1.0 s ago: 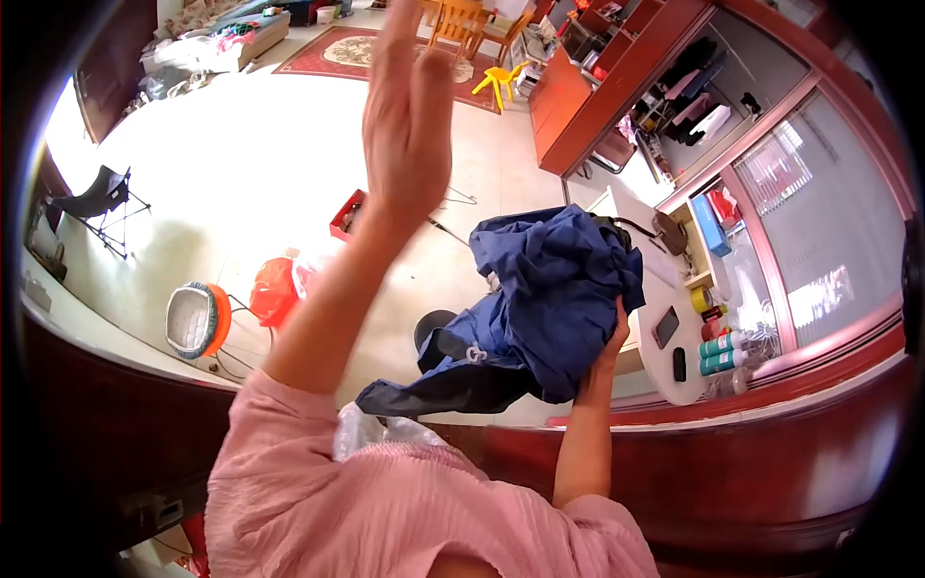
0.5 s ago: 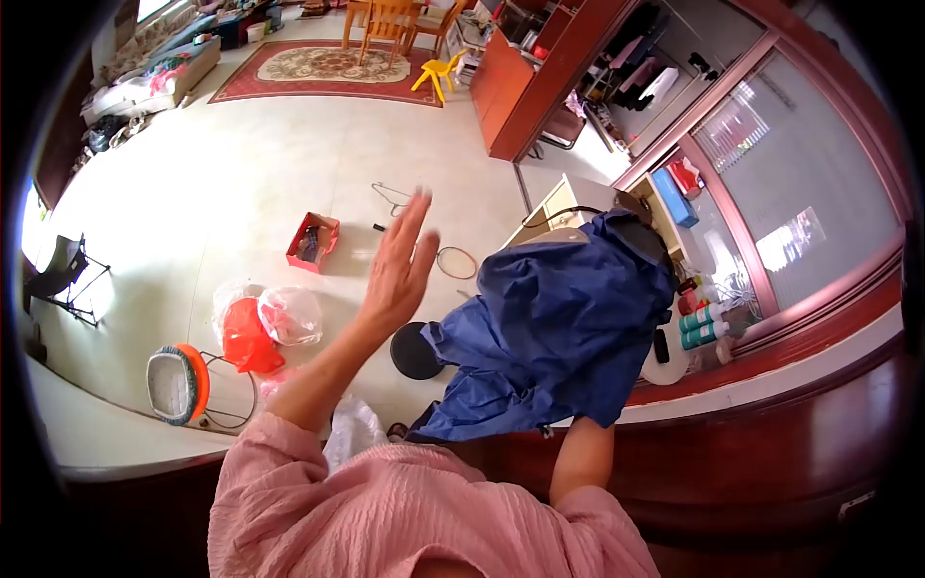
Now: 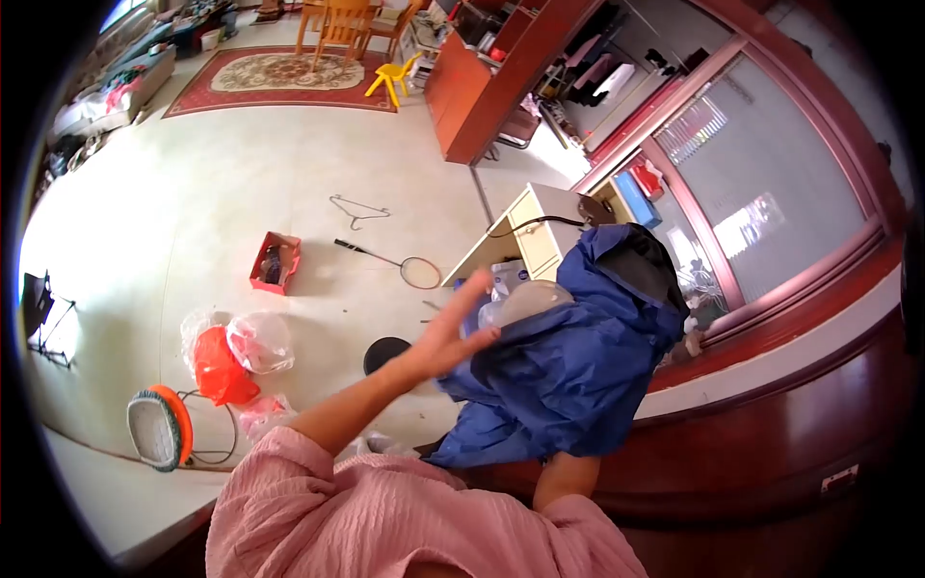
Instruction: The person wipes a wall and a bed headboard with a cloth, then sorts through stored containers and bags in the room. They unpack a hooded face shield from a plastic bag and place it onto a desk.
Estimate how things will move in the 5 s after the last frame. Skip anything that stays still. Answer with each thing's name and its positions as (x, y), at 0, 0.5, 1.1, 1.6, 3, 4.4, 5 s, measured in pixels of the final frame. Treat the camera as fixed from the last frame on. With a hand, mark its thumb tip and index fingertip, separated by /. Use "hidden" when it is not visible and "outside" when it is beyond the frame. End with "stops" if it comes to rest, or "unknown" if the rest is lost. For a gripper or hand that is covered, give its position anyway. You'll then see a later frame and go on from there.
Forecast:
navy hooded face shield: (567, 350) (476, 342) (444, 285) (419, 145) (380, 291) (559, 151) (577, 203)
left hand: (496, 337)/(490, 282) (457, 351)/(469, 285) (427, 244)/(429, 211) (376, 94)/(358, 82) (321, 267)/(334, 249) (537, 130)/(548, 142) (574, 188)/(557, 199)
right hand: (634, 333)/(629, 313) (530, 305)/(529, 289) (477, 354)/(480, 345) (414, 371)/(392, 380) (459, 290)/(450, 269) (549, 315)/(543, 318) (593, 212)/(600, 208)

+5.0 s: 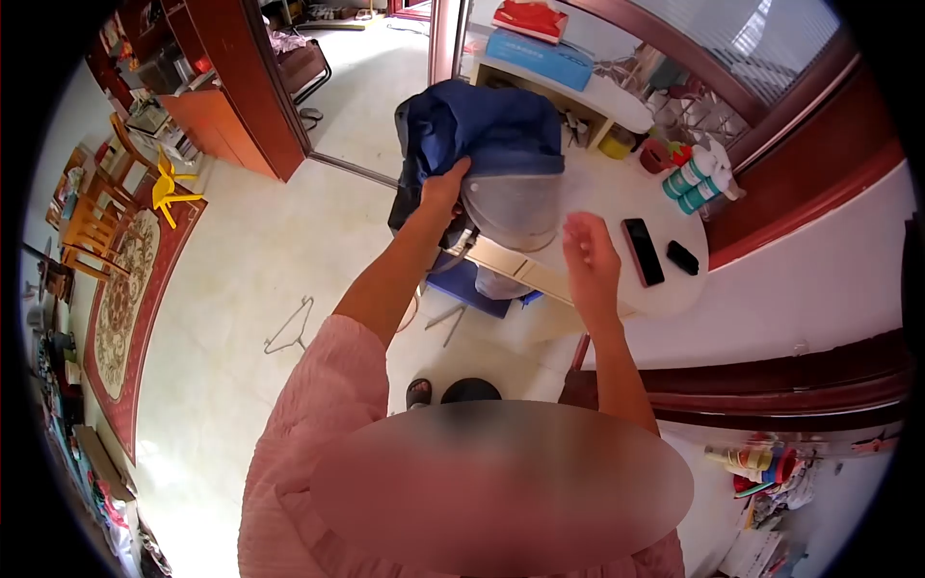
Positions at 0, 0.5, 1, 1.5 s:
navy hooded face shield: (488, 166) (477, 137) (480, 157) (515, 162)
left hand: (468, 162)/(459, 193) (454, 142)/(463, 113) (444, 157)/(447, 137) (542, 314)/(533, 312)
right hand: (568, 241)/(573, 221) (478, 165)/(486, 133) (571, 216)/(573, 209) (542, 546)/(544, 544)

